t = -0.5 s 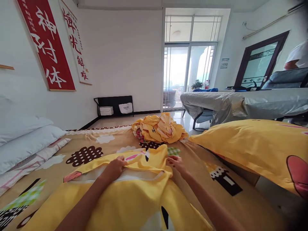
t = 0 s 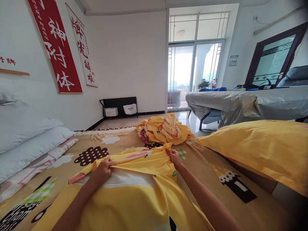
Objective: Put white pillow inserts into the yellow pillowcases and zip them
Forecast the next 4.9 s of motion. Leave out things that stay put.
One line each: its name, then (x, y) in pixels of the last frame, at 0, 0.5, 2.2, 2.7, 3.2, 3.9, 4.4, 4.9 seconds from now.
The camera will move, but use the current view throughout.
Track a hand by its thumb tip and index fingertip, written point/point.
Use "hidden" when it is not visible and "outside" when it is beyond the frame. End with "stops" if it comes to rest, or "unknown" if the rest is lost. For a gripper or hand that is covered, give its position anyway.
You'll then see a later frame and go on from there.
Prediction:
yellow cartoon pillowcase: (128, 196) (132, 187) (142, 198) (144, 198) (142, 196) (142, 195) (144, 198) (146, 199)
white pillow insert: (125, 179) (120, 214) outside outside outside outside outside outside
left hand: (111, 169)/(120, 168) (144, 142)/(144, 136) (154, 141)/(153, 145) (153, 141)/(154, 143) (143, 137)/(147, 136) (155, 148)/(150, 140) (155, 159)/(147, 146) (154, 145)/(147, 146)

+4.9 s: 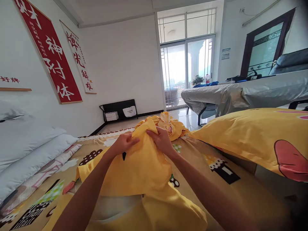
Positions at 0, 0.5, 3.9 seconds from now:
yellow cartoon pillowcase: (135, 181) (123, 167) (123, 192)
white pillow insert: (116, 207) (113, 186) (121, 165)
left hand: (141, 139)/(137, 141) (128, 115)/(129, 116) (81, 175)/(85, 175)
right hand: (147, 131)/(150, 135) (144, 162)/(144, 153) (164, 174)/(165, 170)

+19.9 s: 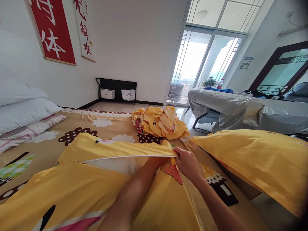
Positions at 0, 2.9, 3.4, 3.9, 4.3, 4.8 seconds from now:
yellow cartoon pillowcase: (111, 189) (123, 183) (117, 191) (100, 200) (101, 194) (105, 198)
white pillow insert: hidden (127, 168) (127, 168) (119, 176) (124, 183) (124, 186)

